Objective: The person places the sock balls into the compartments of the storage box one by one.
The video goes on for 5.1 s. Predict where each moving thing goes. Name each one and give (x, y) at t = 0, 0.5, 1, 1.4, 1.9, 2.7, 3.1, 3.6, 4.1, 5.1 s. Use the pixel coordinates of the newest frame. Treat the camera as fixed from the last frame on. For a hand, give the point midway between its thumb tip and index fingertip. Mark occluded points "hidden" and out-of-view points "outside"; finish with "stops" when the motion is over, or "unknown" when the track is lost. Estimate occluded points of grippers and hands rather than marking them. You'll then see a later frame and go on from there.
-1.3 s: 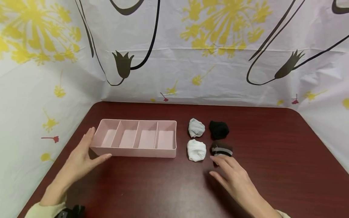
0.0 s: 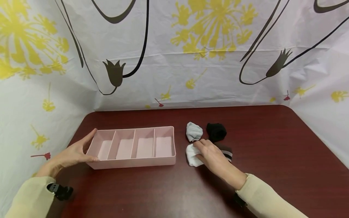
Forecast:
white sock ball: (194, 155) (194, 155) (185, 138) (172, 136) (162, 141) (160, 147) (160, 149) (160, 150) (164, 147) (164, 147)
right hand: (199, 152) (199, 151) (192, 135) (178, 132) (168, 136) (166, 140) (165, 141) (165, 142) (184, 143) (227, 155)

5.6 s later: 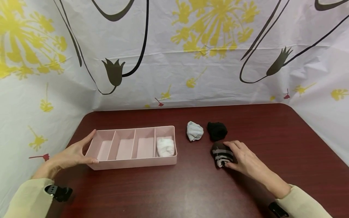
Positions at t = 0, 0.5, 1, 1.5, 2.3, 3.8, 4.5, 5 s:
brown striped sock ball: (222, 154) (221, 155) (221, 155) (217, 150) (158, 136) (138, 144) (139, 147) (140, 147)
right hand: (228, 153) (228, 153) (228, 152) (224, 148) (166, 134) (145, 141) (146, 146) (147, 150)

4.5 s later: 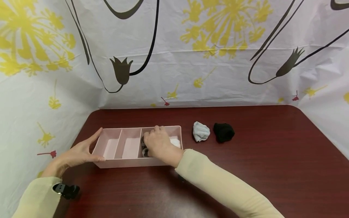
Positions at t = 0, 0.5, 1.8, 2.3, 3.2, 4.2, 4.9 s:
light gray sock ball: (201, 131) (201, 131) (201, 131) (200, 131) (199, 129) (149, 129) (126, 141)
right hand: (153, 146) (153, 149) (203, 126) (201, 129) (201, 128) (151, 128) (127, 140)

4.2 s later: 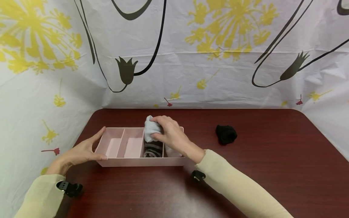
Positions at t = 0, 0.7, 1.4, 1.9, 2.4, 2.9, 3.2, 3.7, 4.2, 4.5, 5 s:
light gray sock ball: (152, 129) (129, 140) (128, 148) (131, 148) stops
right hand: (154, 128) (130, 139) (132, 147) (131, 146) (179, 127) (230, 125) (234, 130) (231, 131) (230, 132) stops

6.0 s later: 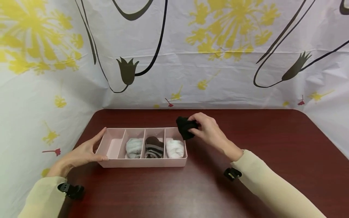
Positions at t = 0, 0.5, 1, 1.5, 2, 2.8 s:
black sock ball: (186, 127) (158, 129) (136, 131) (112, 138) (111, 141) (110, 153)
right hand: (192, 127) (164, 128) (141, 130) (119, 136) (115, 138) (113, 148)

